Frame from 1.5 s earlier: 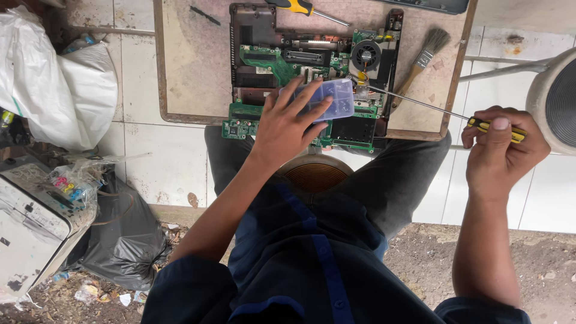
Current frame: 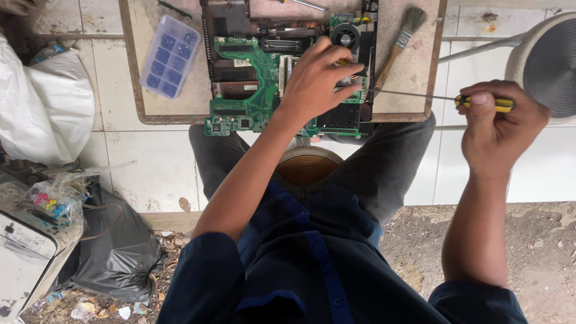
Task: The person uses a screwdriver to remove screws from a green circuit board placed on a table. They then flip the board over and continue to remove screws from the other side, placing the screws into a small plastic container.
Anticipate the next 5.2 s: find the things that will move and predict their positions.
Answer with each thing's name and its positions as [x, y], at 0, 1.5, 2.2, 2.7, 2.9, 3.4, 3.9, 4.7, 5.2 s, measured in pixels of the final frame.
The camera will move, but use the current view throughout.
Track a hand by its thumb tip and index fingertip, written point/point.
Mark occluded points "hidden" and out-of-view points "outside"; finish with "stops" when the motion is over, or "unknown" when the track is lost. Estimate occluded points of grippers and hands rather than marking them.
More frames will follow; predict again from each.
long thin screwdriver with yellow and black striped handle: [443, 98] [429, 99] [428, 98] [420, 90] [414, 82] [403, 65] [401, 68] [404, 64] [398, 69]
left hand: [360, 86]/[360, 64] [365, 52]/[358, 54] [365, 52]/[358, 55] [369, 55]/[365, 42] [380, 79]/[396, 77] [399, 77]/[398, 77] [394, 77]/[385, 86] [400, 80]/[384, 90] [403, 87]/[382, 87]
right hand: [480, 88]/[465, 91] [450, 86]/[445, 95] [453, 86]/[445, 95] [423, 73]/[451, 94] [422, 55]/[445, 82] [408, 66]/[404, 54] [399, 73]/[415, 60] [406, 70]/[418, 56] [397, 66]/[408, 65]

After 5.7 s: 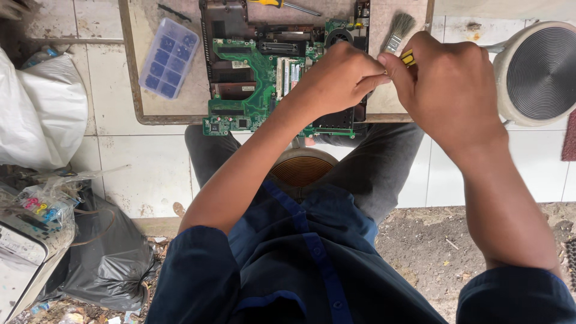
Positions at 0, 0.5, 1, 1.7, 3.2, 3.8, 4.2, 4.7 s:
long thin screwdriver with yellow and black striped handle: [392, 63] [395, 74] [395, 76] [410, 61] [406, 55] [391, 52] [392, 48] [388, 34]
left hand: [389, 78]/[360, 87] [386, 83]/[374, 96] [375, 93]/[397, 69] [350, 57]/[347, 59] [350, 57]/[346, 61] [352, 57]/[362, 47] [388, 51]/[383, 55] [372, 46]/[385, 54]
right hand: [386, 58]/[423, 63] [418, 76]/[394, 67] [399, 65]/[413, 64] [420, 53]/[435, 53] [417, 45]/[433, 46] [393, 40]/[426, 36] [394, 36]/[420, 30] [401, 37]/[397, 20]

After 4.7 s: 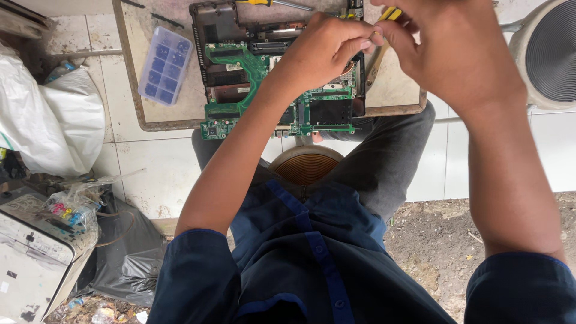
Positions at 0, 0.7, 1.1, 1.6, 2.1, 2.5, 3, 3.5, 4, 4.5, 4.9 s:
long thin screwdriver with yellow and black striped handle: [377, 25] [381, 30] [390, 27] [392, 26] [380, 37] [381, 34] [378, 36] [378, 34] [373, 40] [375, 31] [375, 36]
left hand: [362, 38]/[376, 46] [384, 36]/[366, 48] [378, 43]/[358, 56] [383, 43]/[381, 57] [388, 47]/[354, 60] [385, 45]/[363, 62] [377, 47]/[368, 61] [374, 43]/[369, 60] [370, 46]/[366, 62] [367, 44]/[366, 59] [365, 49]/[377, 54]
right hand: [390, 27]/[384, 9] [379, 6]/outside [371, 10]/[388, 19] [387, 29]/[389, 2] [402, 32]/[382, 31] [401, 27]/[392, 16] [405, 25]/[393, 19] [382, 14]/[405, 10] [388, 29]/[378, 17] [369, 27]/[378, 16] [382, 26]/[372, 16]

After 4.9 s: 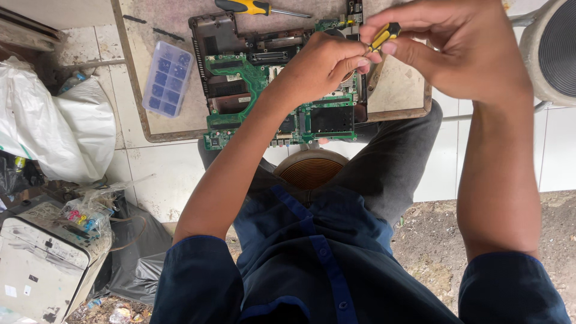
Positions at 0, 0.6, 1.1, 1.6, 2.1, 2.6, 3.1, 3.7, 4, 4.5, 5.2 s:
long thin screwdriver with yellow and black striped handle: [372, 47] [365, 47] [364, 32] [369, 34] [365, 43] [346, 46] [345, 46] [342, 43] [336, 47] [343, 46] [338, 48]
left hand: [363, 59]/[376, 62] [357, 57]/[370, 61] [370, 45]/[349, 61] [376, 57]/[355, 67] [352, 65]/[354, 58] [333, 67]/[340, 59] [334, 68]/[339, 52] [345, 66]/[347, 48] [333, 60]/[345, 58] [340, 62]/[335, 68] [344, 56]/[318, 73]
right hand: [377, 38]/[367, 29] [373, 44]/[369, 22] [352, 29]/[382, 18] [360, 41]/[384, 16] [363, 20]/[370, 26] [342, 24]/[349, 29] [331, 29]/[348, 29] [326, 19]/[355, 14] [345, 34]/[332, 17] [329, 26]/[355, 22] [345, 48]/[326, 23]

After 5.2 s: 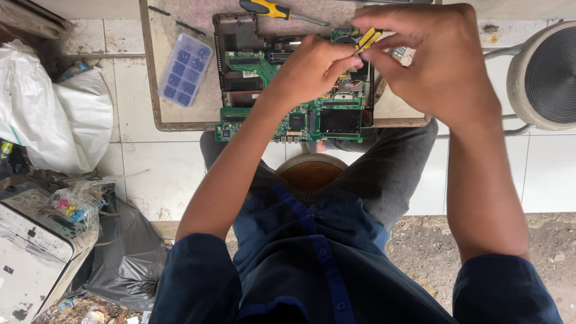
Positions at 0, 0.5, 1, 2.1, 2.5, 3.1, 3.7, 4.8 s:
long thin screwdriver with yellow and black striped handle: [359, 50] [359, 52] [356, 47] [372, 37] [352, 48] [354, 56] [356, 53] hidden
left hand: [361, 59]/[335, 74] [361, 60]/[355, 69] [359, 59]/[357, 69] [358, 57]/[355, 68] [348, 58]/[362, 58] [349, 62]/[351, 77] [349, 61]/[359, 66] outside
right hand: [369, 48]/[355, 23] [368, 47]/[357, 28] [352, 47]/[347, 33] [355, 23]/[389, 25] [367, 36]/[353, 3] [370, 44]/[357, 35] [366, 50]/[365, 29] [356, 38]/[361, 26]

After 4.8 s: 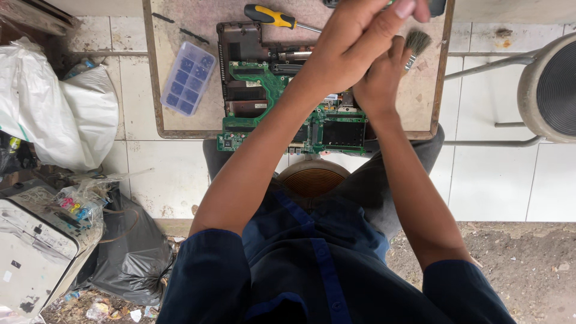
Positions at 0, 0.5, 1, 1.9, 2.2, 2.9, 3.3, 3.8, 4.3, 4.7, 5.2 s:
left hand: [403, 6]/[423, 20] [415, 9]/[416, 13] [411, 20]/[398, 37] [373, 22]/[358, 47] [374, 24]/[356, 57] [361, 17]/[378, 40] [381, 21]/[348, 54] [358, 17]/[342, 41] [380, 20]/[363, 40] [400, 25]/[387, 46] [390, 14]/[392, 32]
right hand: [362, 49]/[367, 37] [362, 52]/[366, 43] [361, 51]/[371, 38] [363, 49]/[366, 47] [361, 50]/[366, 49] [362, 51]/[366, 47] [357, 54]/[365, 51] [361, 50]/[363, 48] [361, 50]/[364, 47] [360, 57]/[366, 59] [363, 52]/[373, 37]

